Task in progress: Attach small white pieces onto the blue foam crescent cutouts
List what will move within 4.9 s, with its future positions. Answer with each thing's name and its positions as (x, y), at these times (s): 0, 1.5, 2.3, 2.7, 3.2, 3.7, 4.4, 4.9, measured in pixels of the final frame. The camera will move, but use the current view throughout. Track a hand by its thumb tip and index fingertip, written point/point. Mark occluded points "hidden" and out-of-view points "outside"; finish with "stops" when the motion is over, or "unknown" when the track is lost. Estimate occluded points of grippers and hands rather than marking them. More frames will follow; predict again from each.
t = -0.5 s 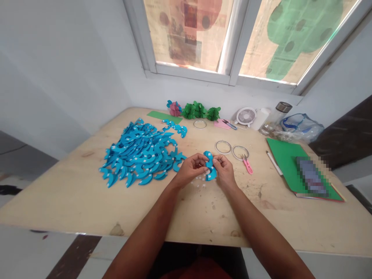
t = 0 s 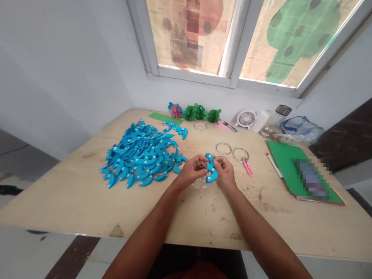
blue double-crescent foam piece: (211, 167) (208, 172) (207, 174) (205, 172) (207, 171) (211, 167) (210, 167) (209, 162)
left hand: (211, 172)/(209, 164) (206, 164)/(203, 157) (205, 162)/(202, 161) (203, 161)/(199, 160) (203, 159)/(202, 154) (211, 170)/(211, 164) (211, 167)/(208, 165) (207, 163)/(205, 161)
right hand: (214, 162)/(215, 162) (210, 166)/(209, 165) (208, 167)/(210, 163) (207, 167)/(207, 163) (207, 167)/(207, 162) (212, 164)/(213, 159) (211, 164)/(212, 159) (209, 165)/(208, 160)

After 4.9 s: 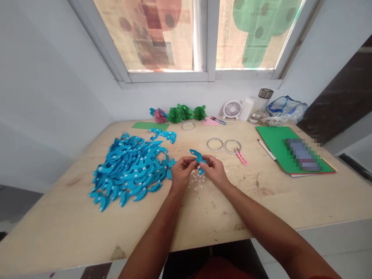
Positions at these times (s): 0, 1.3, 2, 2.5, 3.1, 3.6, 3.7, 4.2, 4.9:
blue double-crescent foam piece: (199, 160) (200, 161) (195, 159) (192, 158) (193, 158) (193, 160) (193, 160) (196, 161) (201, 156)
left hand: (197, 162)/(195, 161) (199, 164)/(196, 163) (197, 162)/(195, 163) (194, 161)/(192, 162) (195, 161)/(192, 162) (195, 163)/(192, 164) (194, 163)/(192, 164) (197, 163)/(195, 164) (203, 167)/(201, 162)
right hand: (201, 164)/(199, 159) (203, 162)/(203, 163) (203, 161)/(200, 160) (195, 171)/(198, 168) (195, 169)/(198, 169) (195, 170)/(199, 171) (195, 170)/(198, 171) (202, 162)/(203, 169) (207, 159)/(207, 166)

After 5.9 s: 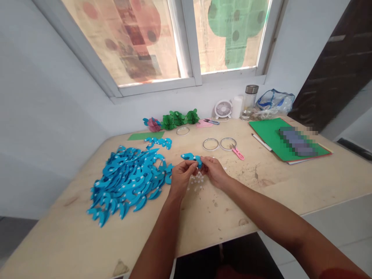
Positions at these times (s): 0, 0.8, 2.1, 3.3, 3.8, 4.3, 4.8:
left hand: (199, 164)/(198, 167) (197, 166)/(199, 166) (191, 164)/(193, 164) (193, 165)/(194, 167) (193, 164)/(193, 168) (193, 163)/(193, 166) (187, 162)/(187, 164)
right hand: (201, 157)/(201, 166) (199, 160)/(198, 163) (198, 161)/(196, 163) stops

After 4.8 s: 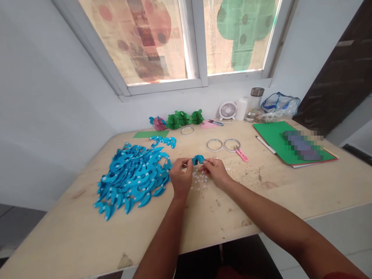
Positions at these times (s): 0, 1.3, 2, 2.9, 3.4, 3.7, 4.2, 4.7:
left hand: (192, 162)/(192, 163) (200, 164)/(201, 165) (199, 164)/(200, 168) (202, 165)/(202, 167) (202, 166)/(203, 166) (200, 165)/(202, 166) (200, 165)/(202, 164) (203, 161)/(205, 163)
right hand: (202, 162)/(200, 165) (202, 162)/(200, 165) (201, 163)/(199, 166) (202, 163)/(199, 166) (203, 161)/(200, 164) (203, 161)/(200, 165) (203, 161)/(201, 163) (207, 155)/(204, 158)

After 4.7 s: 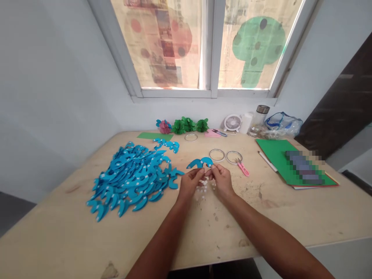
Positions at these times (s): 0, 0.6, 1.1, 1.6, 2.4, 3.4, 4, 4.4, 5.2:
blue double-crescent foam piece: (201, 163) (194, 167) (198, 170) (198, 172) (195, 170) (196, 158) (203, 149) stops
blue foam crescent cutout with white dots: hidden hidden hidden hidden hidden hidden hidden (170, 182) (197, 181)
left hand: (206, 171)/(207, 173) (197, 168)/(195, 170) (205, 173)/(202, 173) (198, 168)/(197, 170) (185, 165)/(186, 167) (198, 157)/(195, 157) (193, 158)/(194, 156) (161, 181)/(163, 178) (197, 178)/(197, 182)
right hand: (211, 166)/(207, 168) (205, 171)/(200, 173) (205, 171)/(205, 173) (206, 171)/(206, 173) (201, 175)/(201, 176) (207, 169)/(205, 168) (211, 168)/(207, 167) (209, 169)/(206, 169) (202, 176)/(199, 175)

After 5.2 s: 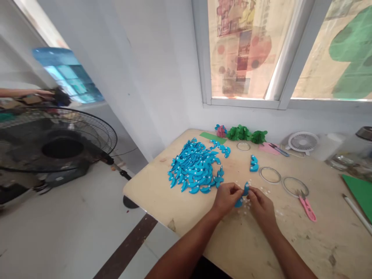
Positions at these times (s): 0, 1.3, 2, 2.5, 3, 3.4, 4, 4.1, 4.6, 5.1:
blue foam crescent cutout with white dots: (243, 195) (249, 198) (249, 198) (252, 195) stops
blue foam crescent cutout with white dots: (220, 178) (227, 177) (244, 194) (250, 193) stops
left hand: (244, 191)/(243, 196) (221, 181)/(220, 177) (244, 191)/(244, 189) (251, 192)/(251, 195) stops
right hand: (250, 193)/(246, 190) (253, 189)/(251, 190) (254, 189)/(253, 189) (255, 187)/(256, 189) (256, 186)/(256, 188) (256, 187)/(253, 187) (255, 187)/(254, 194) stops

